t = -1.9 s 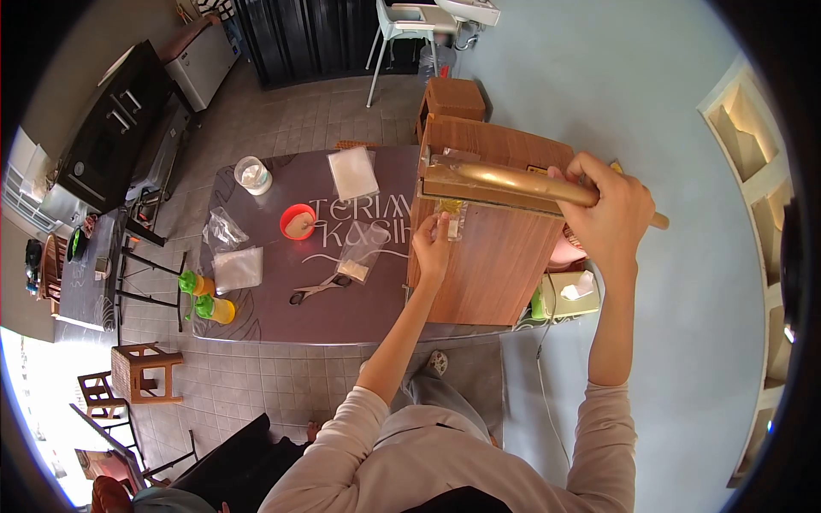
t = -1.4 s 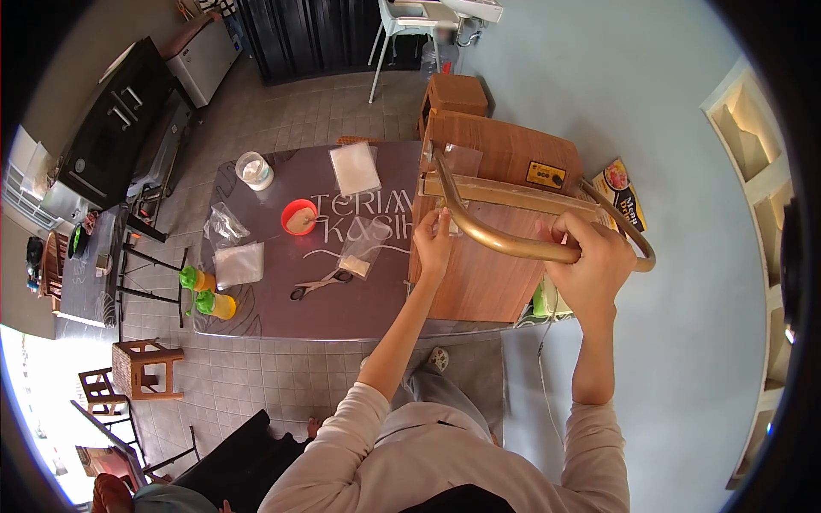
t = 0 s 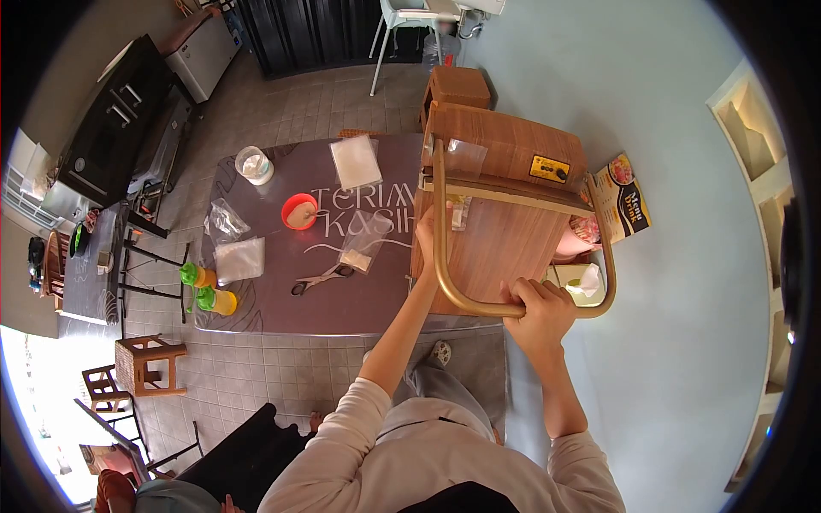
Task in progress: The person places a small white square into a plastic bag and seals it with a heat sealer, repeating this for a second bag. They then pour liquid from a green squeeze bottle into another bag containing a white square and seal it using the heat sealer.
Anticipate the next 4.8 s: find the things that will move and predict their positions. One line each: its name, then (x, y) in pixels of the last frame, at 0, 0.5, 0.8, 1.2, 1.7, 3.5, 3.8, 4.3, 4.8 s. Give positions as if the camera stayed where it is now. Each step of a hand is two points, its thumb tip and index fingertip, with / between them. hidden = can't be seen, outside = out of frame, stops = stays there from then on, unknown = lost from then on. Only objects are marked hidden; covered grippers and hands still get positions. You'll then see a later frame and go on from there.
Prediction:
clear plastic bag with white square and yellow filling: (458, 208) (460, 208) (460, 209) (457, 209) (458, 208) (457, 209) (456, 208) (448, 225) (309, 248)
gold lever handle of the wooden heat sealer: (525, 310) (520, 312) (520, 313) (517, 314) (517, 316) (518, 316) (521, 314) (572, 186) (534, 300)
left hand: (448, 200)/(453, 214) (450, 201)/(452, 219) (449, 202)/(451, 220) (447, 205)/(450, 222) (449, 205)/(450, 225) (445, 208)/(447, 228) (447, 207)/(449, 225) (441, 238)/(445, 242) (306, 277)/(315, 273)
right hand: (507, 285)/(523, 303) (503, 287)/(519, 305) (503, 288)/(517, 304) (507, 292)/(515, 310) (508, 297)/(513, 311) (508, 297)/(512, 311) (512, 293)/(517, 311) (578, 168)/(595, 188) (528, 278)/(537, 292)

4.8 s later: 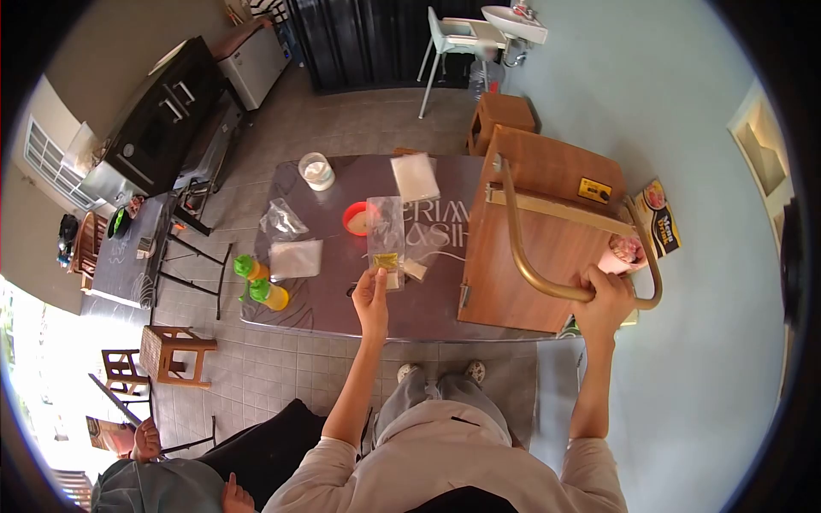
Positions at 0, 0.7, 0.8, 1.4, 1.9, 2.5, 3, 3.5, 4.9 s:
clear plastic bag with white square and yellow filling: (386, 244) (403, 265) (403, 278) (331, 284) (273, 263) (268, 267) (247, 284) (209, 296) (207, 300)
gold lever handle of the wooden heat sealer: (586, 295) (566, 311) stops
left hand: (381, 270)/(389, 268) (380, 291)/(390, 287) (386, 303)/(391, 291) (322, 279)/(325, 270) (266, 262)/(274, 263) (274, 275)/(275, 271) (261, 292)/(260, 285) (219, 302)/(218, 293) (203, 304)/(205, 299)
right hand: (581, 277)/(589, 288) (411, 303)/(426, 269) (390, 287)/(396, 267) (330, 291)/(334, 279) (274, 269)/(282, 261) (264, 259)/(263, 254) (243, 277)/(243, 268) (204, 291)/(203, 285) (259, 285)/(250, 261)

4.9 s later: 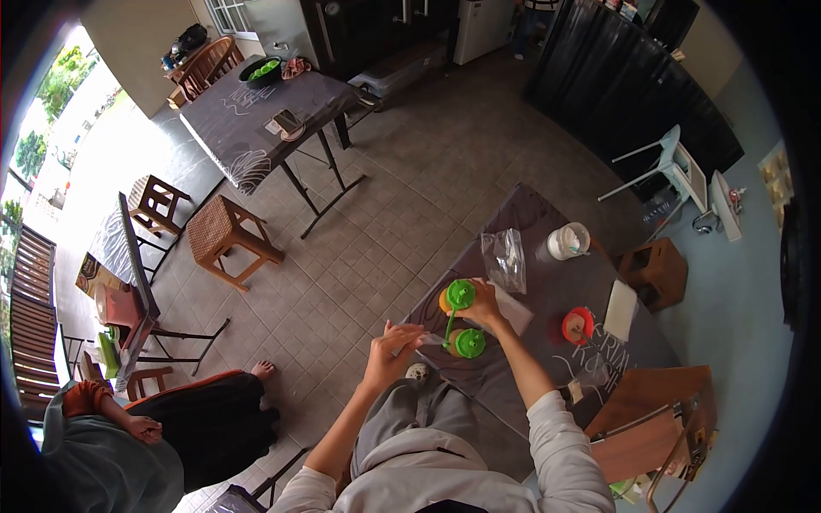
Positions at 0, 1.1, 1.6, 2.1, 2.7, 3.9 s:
clear plastic bag with white square and yellow filling: (427, 340) (474, 319) (490, 327) (526, 323) (544, 320) (550, 327)
squeeze bottle with green cap and orange liquid: (458, 298) (525, 306) (547, 302) (597, 284) (628, 277) (638, 282)
left hand: (419, 342)/(423, 334) (465, 322)/(467, 314) (483, 326)/(483, 321) (523, 314)/(531, 309) (555, 299)/(562, 298) (567, 302)/(573, 303)
right hand: (451, 316)/(457, 281) (526, 310)/(528, 284) (546, 307)/(538, 284) (590, 282)/(576, 267) (623, 272)/(612, 257) (636, 278)/(622, 263)

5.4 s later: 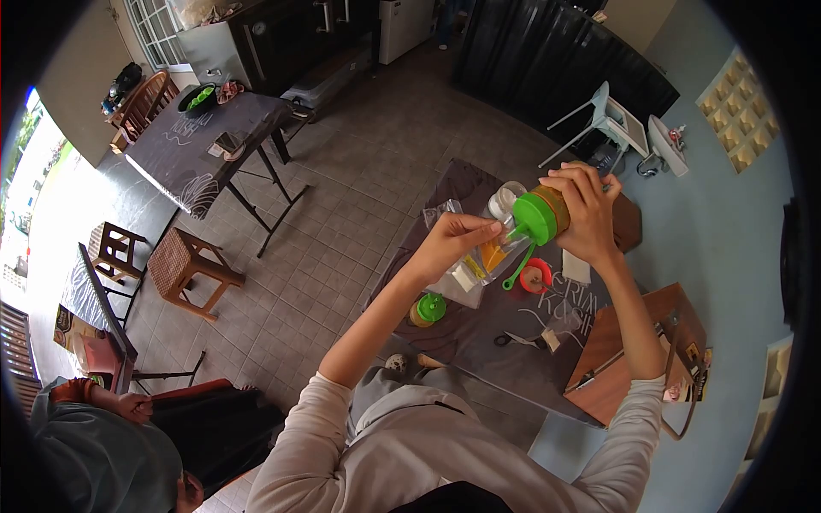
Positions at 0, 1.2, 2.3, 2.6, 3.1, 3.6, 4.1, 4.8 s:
clear plastic bag with white square and yellow filling: (489, 256) (498, 242) (511, 253) (513, 253) (514, 247) (406, 215) (436, 233) (598, 355)
squeeze bottle with green cap and orange liquid: (553, 210) (561, 210) (585, 207) (579, 215) (563, 220) (433, 248) (417, 272) (421, 271)
left hand: (498, 227)/(507, 233) (501, 221)/(512, 224) (519, 232)/(528, 234) (519, 231)/(528, 233) (517, 224)/(527, 229) (398, 208)/(409, 199) (425, 230)/(437, 219) (597, 348)/(606, 340)
right hand: (551, 217)/(546, 183) (555, 223)/(561, 183) (592, 212)/(577, 189) (584, 219)/(578, 189) (554, 236)/(565, 201) (423, 262)/(432, 234) (416, 284)/(419, 254) (613, 358)/(614, 350)

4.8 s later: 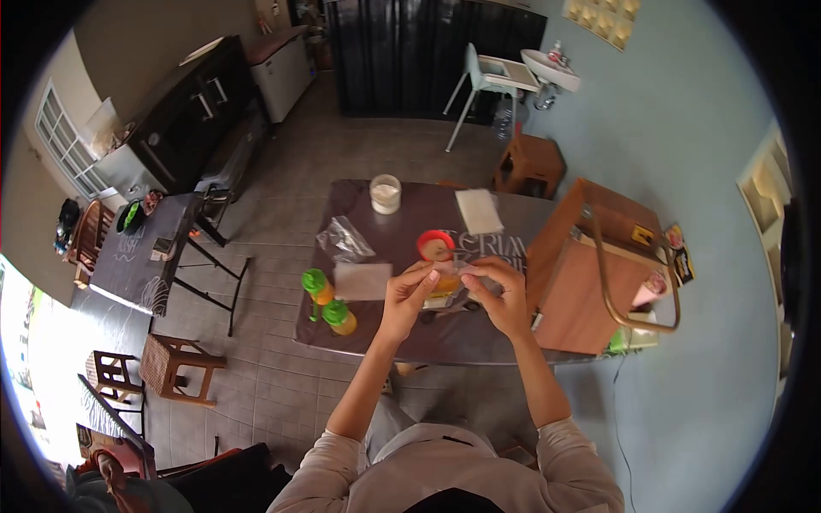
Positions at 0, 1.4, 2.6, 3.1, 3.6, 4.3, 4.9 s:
clear plastic bag with white square and yellow filling: (444, 283) (553, 346) (593, 266) (592, 263) (589, 273) (587, 267) (592, 260)
gold lever handle of the wooden heat sealer: (644, 326) (647, 322) (693, 206) (691, 223) (690, 242) stops
left hand: (437, 277)/(450, 266) (546, 341)/(546, 333) (589, 259)/(585, 256) (588, 255)/(584, 254) (584, 268)/(580, 266) (582, 265)/(579, 258) (588, 254)/(582, 250)
right hand: (465, 280)/(464, 271) (646, 314)/(650, 304) (693, 205)/(695, 207) (694, 225)/(695, 224) (692, 244)/(695, 241) stops

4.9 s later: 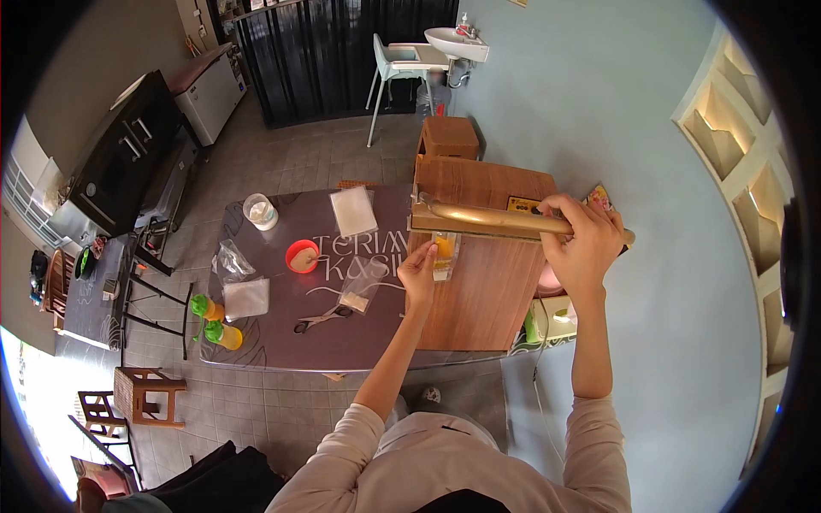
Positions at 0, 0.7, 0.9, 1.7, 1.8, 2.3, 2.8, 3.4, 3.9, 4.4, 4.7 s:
gold lever handle of the wooden heat sealer: (530, 221) (530, 225) (529, 227) (524, 271) (520, 291) (509, 324) stops
right hand: (556, 220)/(552, 216) (554, 222)/(552, 219) (554, 225)/(551, 219) (541, 266)/(540, 261) (531, 284)/(531, 278) (514, 312)/(520, 307) (511, 314)/(519, 309) stops

